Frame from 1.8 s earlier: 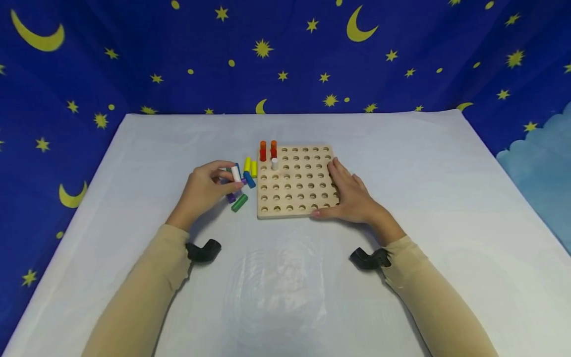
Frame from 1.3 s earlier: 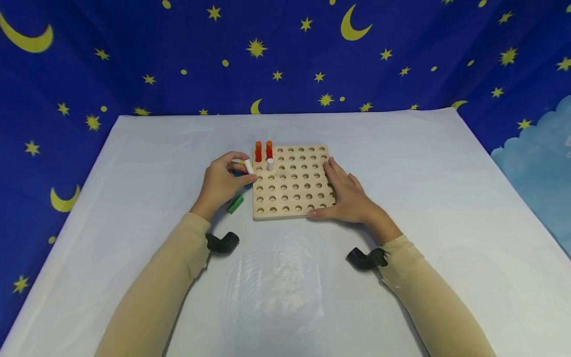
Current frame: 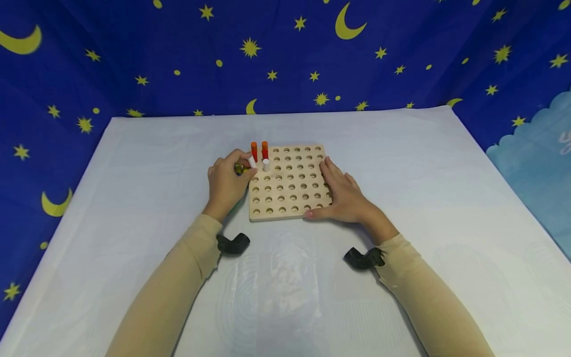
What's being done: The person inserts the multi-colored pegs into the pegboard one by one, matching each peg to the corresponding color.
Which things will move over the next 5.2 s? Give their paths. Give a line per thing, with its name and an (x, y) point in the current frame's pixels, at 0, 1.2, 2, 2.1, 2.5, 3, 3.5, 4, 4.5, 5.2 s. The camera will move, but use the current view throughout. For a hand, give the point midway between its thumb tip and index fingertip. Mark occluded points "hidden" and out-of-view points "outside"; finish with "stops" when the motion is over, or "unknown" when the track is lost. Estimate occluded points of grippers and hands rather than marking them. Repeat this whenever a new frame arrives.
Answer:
purple peg: (222, 200) (222, 200) (220, 195) (220, 194) (221, 196) (215, 191) (244, 180) (261, 175) (264, 171) (268, 172)
left hand: (252, 162) (220, 157) (220, 196) (220, 197) (220, 200) (215, 193) (244, 181) (263, 176) (266, 172) (269, 173)

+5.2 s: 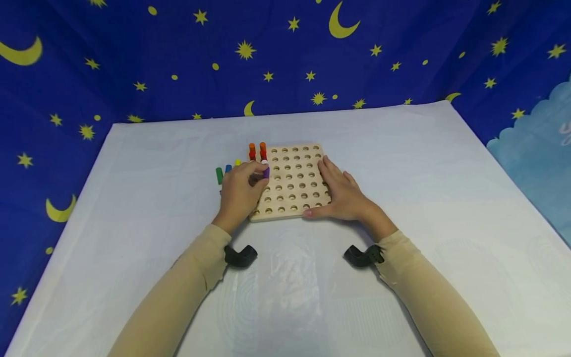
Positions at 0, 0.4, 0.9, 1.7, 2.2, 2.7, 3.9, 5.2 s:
purple peg: (229, 188) (229, 188) (229, 188) (229, 191) (228, 198) (230, 188) (251, 173) (253, 176)
left hand: (266, 173) (262, 174) (213, 182) (228, 190) (230, 197) (232, 188) (253, 174) (217, 170)

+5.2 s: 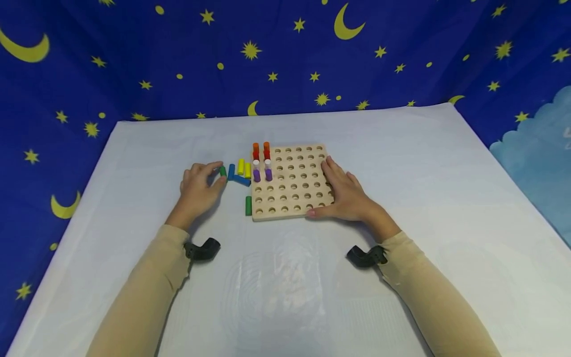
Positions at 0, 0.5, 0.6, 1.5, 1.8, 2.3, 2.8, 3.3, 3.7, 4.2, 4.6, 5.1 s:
green peg: (223, 172) (220, 179) (219, 181) (267, 187) stops
green peg: (249, 205) (249, 205) (249, 205) (249, 205) (249, 205) (249, 205) (249, 205) (249, 205) (254, 206) (254, 200) (256, 190) (257, 185)
left hand: (221, 169) (219, 177) (219, 178) (270, 187) (269, 182) (271, 183) (255, 178) (237, 189) (249, 207) (249, 201) (254, 190) (256, 185)

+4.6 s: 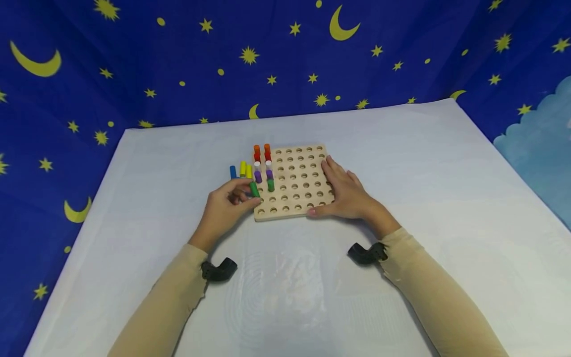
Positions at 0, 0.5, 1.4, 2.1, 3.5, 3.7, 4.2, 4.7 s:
blue peg: (243, 181) (243, 181) (243, 181) (240, 180) (246, 179) (247, 182) (262, 193) (267, 191)
left hand: (255, 191) (257, 186) (239, 179) (241, 178) (246, 178) (247, 181) (264, 194) (268, 192)

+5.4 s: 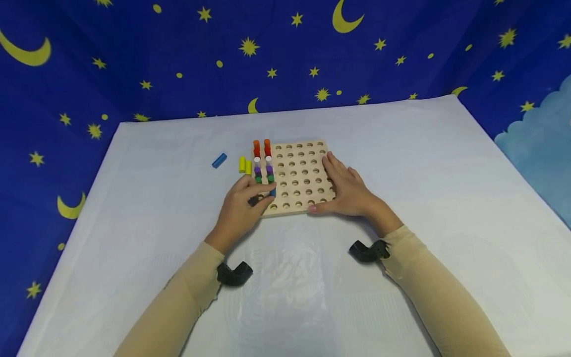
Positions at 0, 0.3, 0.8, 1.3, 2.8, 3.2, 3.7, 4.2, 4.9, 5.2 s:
blue peg: (219, 161) (219, 161) (219, 161) (217, 164) (256, 187) (257, 190) stops
left hand: (273, 192) (269, 189) (209, 157) (218, 159) (258, 191) (259, 192) (260, 195) (237, 166) (241, 164) (239, 171)

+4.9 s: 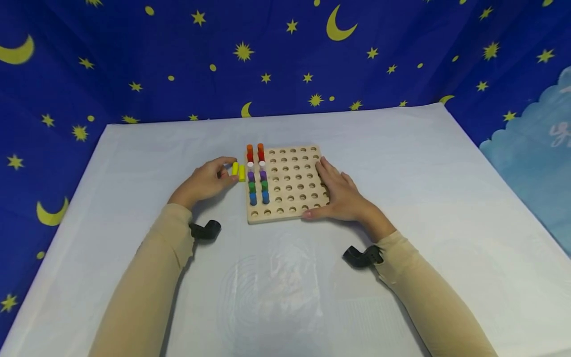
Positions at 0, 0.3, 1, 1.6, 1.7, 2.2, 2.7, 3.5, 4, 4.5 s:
yellow peg: (235, 169) (232, 175) (256, 206) (264, 206) stops
yellow peg: (242, 174) (242, 174) (242, 174) (242, 174) (242, 174) (242, 174) (242, 174) (237, 176) (238, 187) (249, 204)
left hand: (235, 168) (232, 175) (258, 207) (267, 207) (267, 208) (268, 212) (238, 181) (237, 176) (239, 189) (249, 206)

